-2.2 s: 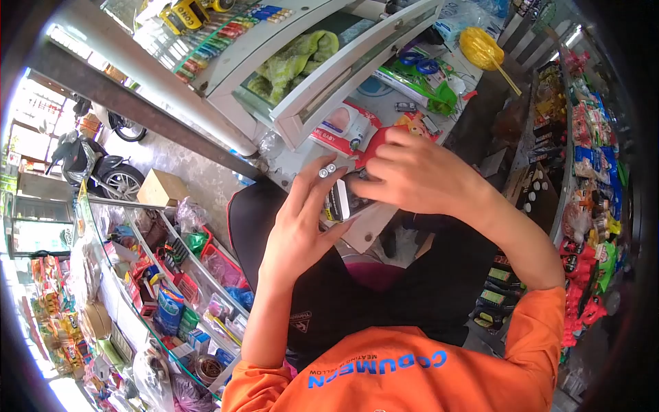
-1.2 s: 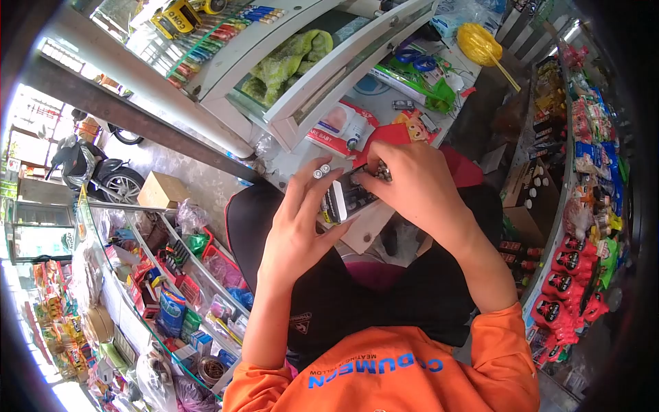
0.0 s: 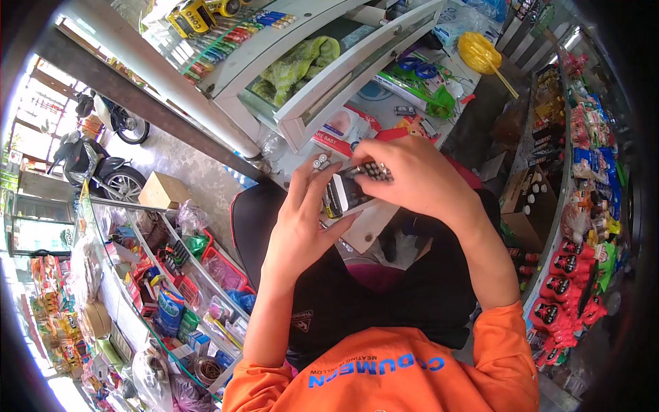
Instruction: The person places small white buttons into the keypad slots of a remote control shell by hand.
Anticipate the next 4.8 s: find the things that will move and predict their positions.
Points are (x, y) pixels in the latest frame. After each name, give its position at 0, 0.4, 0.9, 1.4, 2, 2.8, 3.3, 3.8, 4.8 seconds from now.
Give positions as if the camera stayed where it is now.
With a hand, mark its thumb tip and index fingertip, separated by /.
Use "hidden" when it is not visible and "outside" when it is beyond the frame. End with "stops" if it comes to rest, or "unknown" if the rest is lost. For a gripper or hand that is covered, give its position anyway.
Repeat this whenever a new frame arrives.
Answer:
silver battery pair: (321, 163) (321, 162) (322, 164) (321, 171) (313, 169) (306, 162) stops
silver battery pair: hidden hidden (401, 150) (385, 161) (407, 157) (410, 184) hidden hidden (383, 139)
left hand: (353, 215)/(337, 164) (353, 217)/(338, 164) (353, 217)/(340, 165) (352, 219)/(340, 167) (351, 220)/(330, 161) (355, 212)/(326, 155) stops
right hand: (364, 182)/(366, 166) (362, 176)/(363, 157) (388, 163)/(388, 137) (362, 176)/(355, 146) (376, 162)/(370, 145) (381, 190)/(380, 179) (375, 178)/(365, 166) (362, 174)/(367, 161) (376, 144)/(368, 129)

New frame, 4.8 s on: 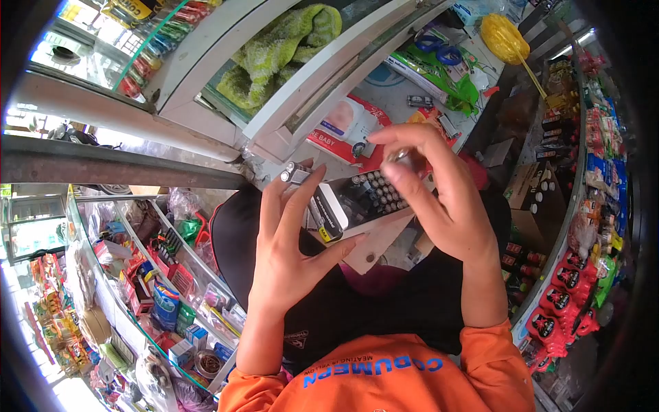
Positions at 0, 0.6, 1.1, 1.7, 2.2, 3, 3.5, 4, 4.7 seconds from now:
small cardboard battery box: (362, 202) (361, 203) (354, 206) (351, 207) (358, 207) (350, 211) (363, 205) (361, 204) (356, 205)
silver battery pair: (402, 161) (378, 179) (362, 191) (358, 183) hidden hidden hidden hidden hidden
silver battery pair: hidden hidden hidden hidden hidden hidden (366, 188) (349, 189) hidden
right hand: (392, 169)/(381, 143) (365, 199)/(361, 177) (375, 203)/(364, 179) (375, 201)/(369, 183) (370, 205)/(370, 185) (353, 218)/(349, 203) (377, 200)/(375, 176) (358, 199)/(352, 181) (350, 204)/(327, 151)

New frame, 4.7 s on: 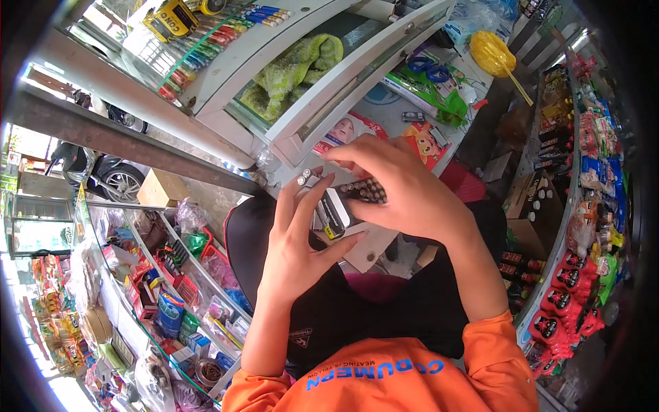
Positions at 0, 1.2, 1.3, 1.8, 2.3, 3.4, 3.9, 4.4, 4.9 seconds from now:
silver battery pair: (309, 179) (350, 188) (347, 191) hidden hidden hidden hidden hidden hidden
right hand: (351, 202)/(331, 155) (364, 194)/(362, 177) (352, 200)/(351, 184) (343, 192)/(343, 178) (355, 196)/(359, 176) (500, 393)/outside (429, 374)/(436, 374) (347, 209)/(348, 191) (390, 160)/(380, 149)

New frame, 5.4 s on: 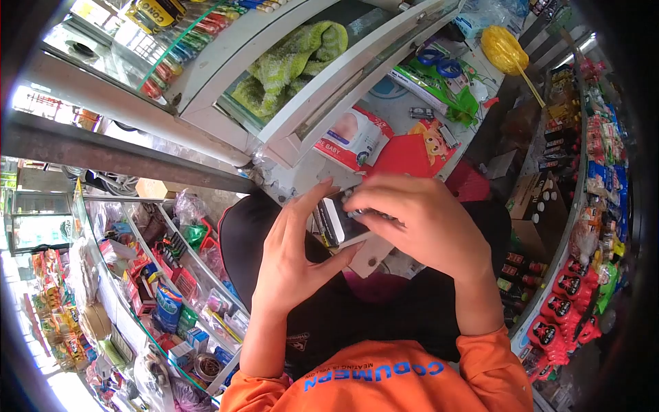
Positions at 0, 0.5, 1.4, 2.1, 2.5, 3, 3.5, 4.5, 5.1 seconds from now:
small cardboard battery box: (355, 218) (348, 215) (345, 212) (348, 210) (338, 212) (336, 216) (333, 215) (360, 211) (360, 211)
silver battery pair: hidden hidden hidden hidden hidden hidden hidden (374, 165) (387, 182)
left hand: (354, 245)/(325, 182) (350, 244)/(314, 177) (330, 220)/(325, 181) (325, 209)/(319, 199) (322, 212)/(323, 195) (315, 208)/(323, 194) (316, 206)/(319, 194) (330, 213)/(328, 188) (333, 211)/(333, 190)
right hand: (366, 220)/(356, 203) (342, 205)/(331, 188) (353, 209)/(346, 188) (353, 207)/(349, 189) (347, 227)/(338, 213) (349, 224)/(338, 214) (354, 225)/(340, 212) (380, 182)/(373, 121) (397, 185)/(378, 173)

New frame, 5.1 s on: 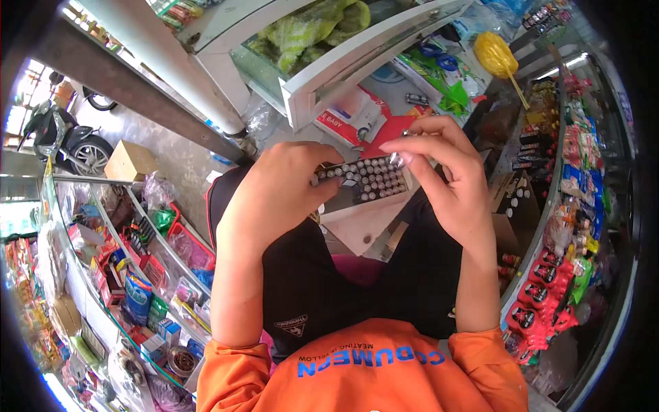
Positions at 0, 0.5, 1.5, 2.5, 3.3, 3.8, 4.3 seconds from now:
small cardboard battery box: (362, 183) (361, 185) (341, 185) (359, 185) (371, 183) (363, 183) (355, 184)
silver battery pair: (399, 152) hidden hidden hidden (407, 169) (382, 183) (357, 188)
left hand: (336, 182)/(335, 162) (334, 177)/(334, 162) (333, 183)/(335, 161) (343, 191)/(343, 160) (343, 195)/(350, 160) (343, 189)/(346, 158) (337, 193)/(341, 163)
right hand: (409, 156)/(392, 143) (399, 161)/(392, 146) (352, 182)/(365, 165) (404, 174)/(385, 161) (414, 176)/(408, 157) (384, 193)/(385, 172) (366, 198)/(364, 180)

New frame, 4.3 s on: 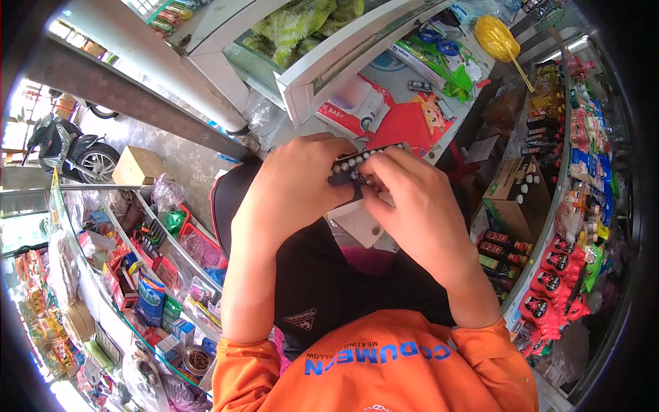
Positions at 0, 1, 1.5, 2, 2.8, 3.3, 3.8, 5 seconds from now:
silver battery pair: (420, 85) (420, 85) (420, 85) (420, 85) (420, 85) (420, 84) (411, 93) (409, 162)
silver battery pair: (445, 108) (444, 109) (431, 114) (361, 173) hidden hidden hidden hidden
right hand: (372, 189)/(369, 170) (445, 120)/(456, 111) (437, 127)/(445, 112) (367, 183)/(367, 161) (418, 107)/(423, 94) (428, 92)/(432, 83) (421, 110)/(425, 96) (419, 150)/(408, 137)

